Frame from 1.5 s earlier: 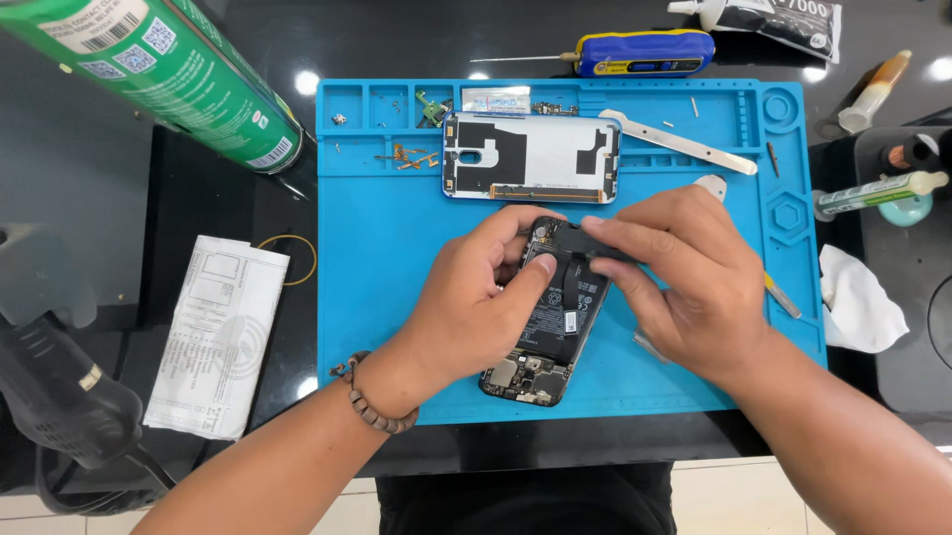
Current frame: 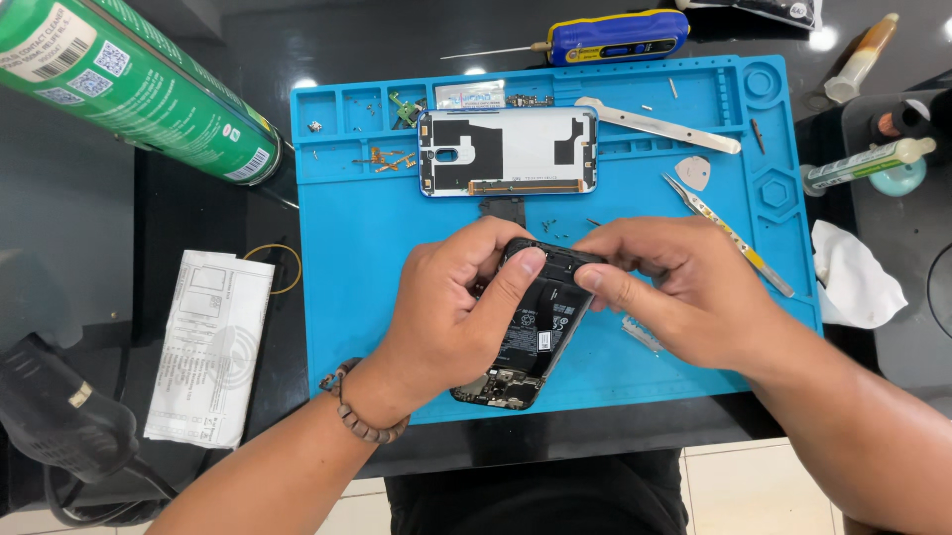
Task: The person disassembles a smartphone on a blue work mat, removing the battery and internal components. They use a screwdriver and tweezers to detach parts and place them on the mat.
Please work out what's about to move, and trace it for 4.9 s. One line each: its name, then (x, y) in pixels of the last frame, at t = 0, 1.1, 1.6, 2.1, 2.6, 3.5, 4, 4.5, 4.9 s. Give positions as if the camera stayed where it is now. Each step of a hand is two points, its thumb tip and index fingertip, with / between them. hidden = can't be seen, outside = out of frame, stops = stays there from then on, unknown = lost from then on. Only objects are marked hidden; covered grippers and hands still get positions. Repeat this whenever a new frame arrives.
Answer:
opened smartphone body with battery: (524, 327) (532, 323) (558, 312) (558, 332) (555, 333) (532, 332) stops
black motherboard cover plate: (501, 211) (501, 211) (501, 211) (501, 211) (501, 211) (512, 240) (479, 366) (439, 348) (395, 306)
narrow black speaker module: (556, 263) (568, 257) (600, 289) (612, 326) stops
left hand: (535, 256)/(540, 272) (540, 253)/(558, 234) (567, 352)/(601, 268) (569, 382)/(612, 300) (567, 382)/(608, 300) (498, 267)/(510, 250) (466, 314)/(489, 309) (419, 291)/(455, 286) (371, 272)/(391, 258)
right hand: (585, 273)/(569, 274) (592, 278)/(581, 279) (609, 324)/(636, 318) (645, 230)/(659, 205) (637, 248)/(633, 228) (640, 246)/(638, 221) (641, 237)/(637, 214) (683, 176)/(675, 160) (805, 121)/(803, 100)

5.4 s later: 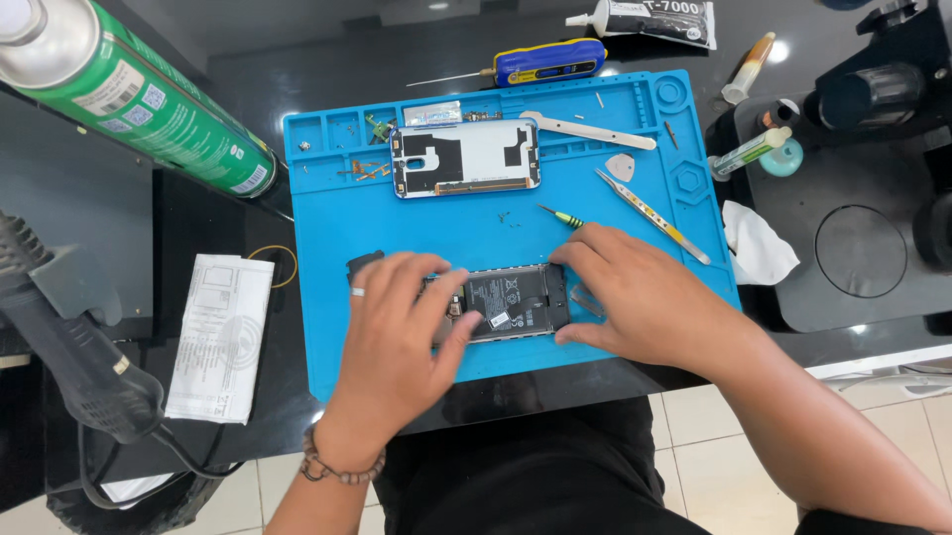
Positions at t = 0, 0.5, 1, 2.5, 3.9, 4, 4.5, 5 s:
narrow black speaker module: (558, 296) (560, 296) (646, 259) (608, 308) stops
black and gold flex cable: (482, 186) (482, 186) (482, 186) (473, 188) (478, 218) (493, 217) (485, 233) (472, 278)
left hand: (475, 313)/(462, 278) (490, 319)/(474, 283) (429, 246)/(414, 176) (440, 199)/(432, 143) (456, 211)/(465, 193) (458, 212)/(468, 194) (462, 226)/(475, 204) (437, 276)/(441, 271)
right hand: (560, 346)/(554, 261) (565, 318)/(570, 279) (656, 279)/(668, 276) (508, 196)/(464, 145) (516, 223)/(503, 176) (517, 218)/(507, 176) (509, 236)/(492, 225) (491, 287)/(480, 283)

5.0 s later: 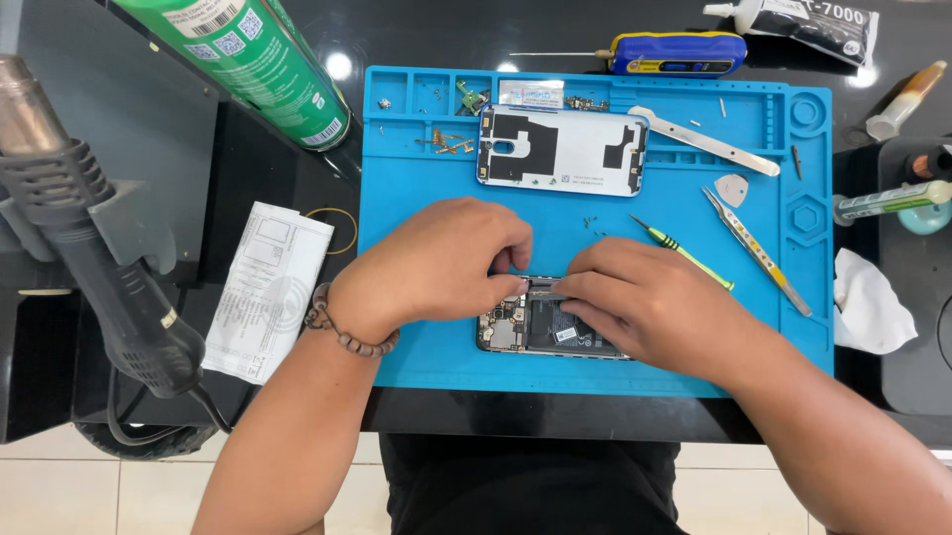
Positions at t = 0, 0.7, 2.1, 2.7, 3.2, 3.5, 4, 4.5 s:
opened smartphone body with battery: (553, 321) (553, 321) (553, 321) (553, 321) (579, 317) (579, 316) (581, 278) (579, 275)
black and gold flex cable: (550, 287) (552, 291) (545, 292) (568, 292) (594, 297) (596, 301) (594, 257) (593, 258)
left hand: (515, 280)/(517, 274) (517, 282)/(514, 276) (519, 281)/(517, 276) (545, 309)/(540, 253) (568, 356)/(566, 281) (569, 353)/(556, 304) (578, 317)/(585, 249) (578, 313)/(585, 253)
right hand: (572, 302)/(561, 296) (573, 306)/(560, 298) (567, 306)/(556, 300) (590, 278)/(581, 255) (635, 227)/(631, 210) (659, 219)/(630, 203) (645, 249)/(615, 230) (642, 248)/(617, 240)

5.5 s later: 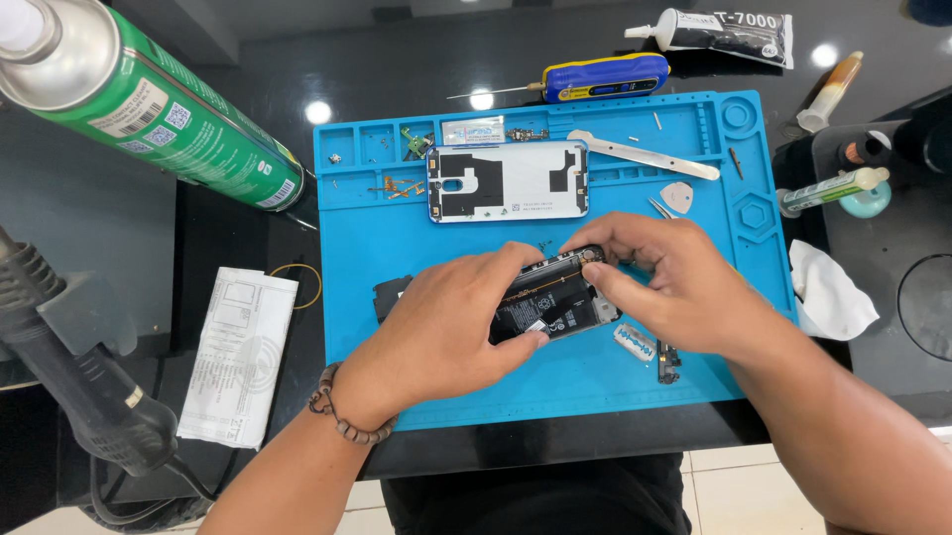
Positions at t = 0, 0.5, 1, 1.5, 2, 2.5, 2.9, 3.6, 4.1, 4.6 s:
opened smartphone body with battery: (538, 302) (536, 299) (535, 340) (534, 335) (535, 336) (534, 343) (551, 303) (559, 334) (557, 334) (538, 334)
black and gold flex cable: (543, 285) (532, 277) (513, 306) (509, 301) (509, 304) (512, 307) (548, 276) (584, 310) (585, 309) (551, 312)
left hand: (541, 340)/(541, 276) (549, 304)/(540, 257) (547, 293)/(532, 298) (547, 288)/(539, 295) (540, 287)/(527, 305) (542, 289)/(518, 311) (586, 366)/(553, 250) (549, 368)/(583, 292) (546, 370)/(568, 306) (507, 357)/(515, 257)
right hand: (590, 265)/(567, 260) (592, 268)/(572, 220) (572, 307)/(551, 257) (574, 303)/(554, 252) (579, 294)/(557, 249) (575, 296)/(552, 255) (600, 258)/(576, 213) (645, 210)/(642, 177) (618, 262)/(604, 228) (617, 268)/(601, 228)

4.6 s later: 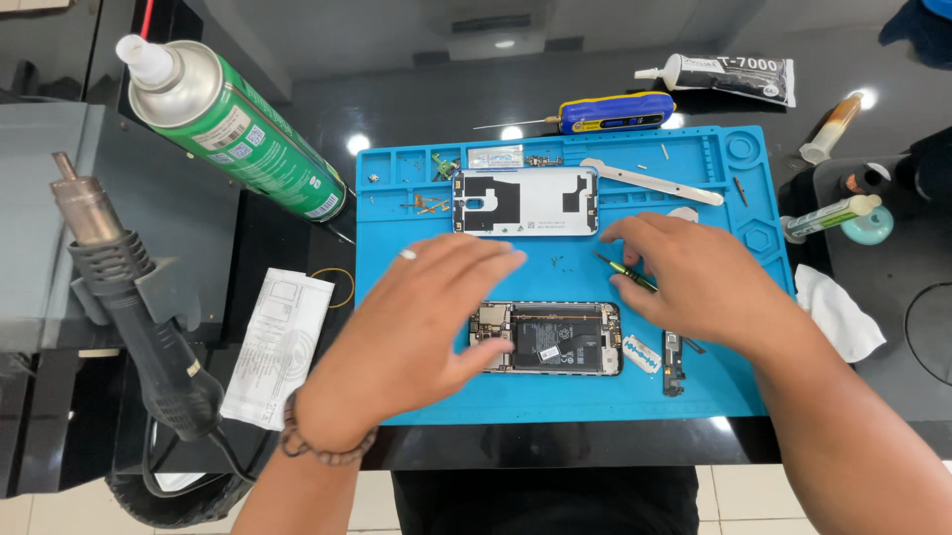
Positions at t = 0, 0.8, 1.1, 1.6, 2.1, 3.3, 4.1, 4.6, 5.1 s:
black motherboard cover plate: (422, 316) (425, 332) (421, 327) (495, 344) (498, 344) (491, 341) (429, 293) (418, 297) (426, 306)
left hand: (513, 351)/(523, 261) (427, 364)/(437, 298) (417, 333)/(426, 302) (488, 354)/(512, 307) (493, 346)/(508, 317) (509, 380)/(508, 316) (415, 318)/(434, 273) (404, 309)/(425, 274) (424, 326)/(437, 286)
right hand: (622, 281)/(608, 245) (639, 276)/(620, 239) (647, 266)/(629, 231) (644, 264)/(629, 231) (641, 264)/(628, 229) (639, 268)/(616, 233) (635, 270)/(617, 234) (507, 404)/(480, 356) (502, 400)/(472, 360)

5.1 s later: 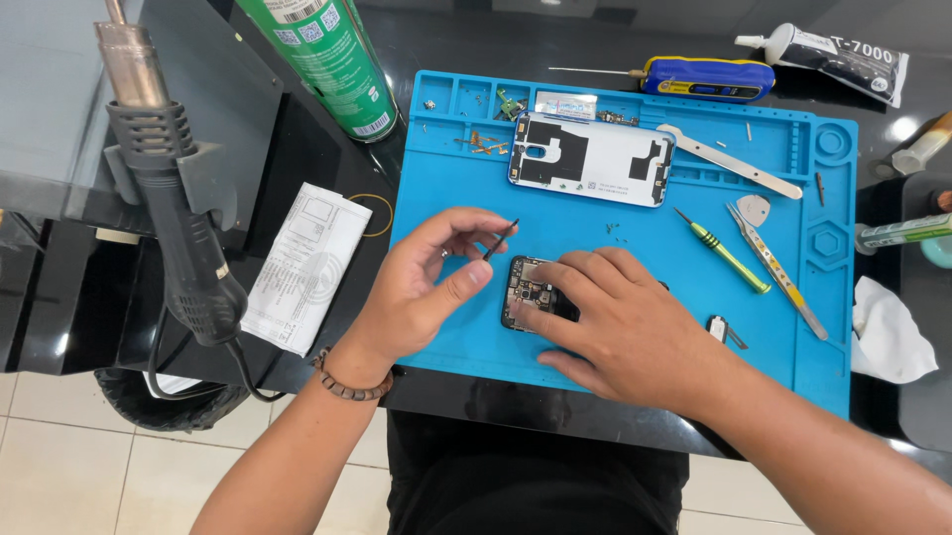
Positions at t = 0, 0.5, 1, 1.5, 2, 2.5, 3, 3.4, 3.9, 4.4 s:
black motherboard cover plate: (497, 242) (530, 294) (533, 296) (530, 299) (533, 292) stops
left hand: (489, 264)/(504, 226) (546, 336)/(545, 267) (548, 345)/(546, 293) (544, 346)/(548, 291) (530, 319)/(537, 278) (529, 333)/(529, 291) (519, 333)/(517, 303) (519, 332)/(516, 306) (523, 332)/(531, 298) (529, 320)/(540, 296)
right hand: (540, 358)/(518, 312) (592, 298)/(590, 276) (584, 302)/(580, 283) (564, 327)/(549, 296) (561, 332)/(547, 302) (556, 340)/(547, 303) (560, 349)/(542, 310) (552, 341)/(538, 306) (559, 338)/(553, 307) (568, 334)/(555, 291)

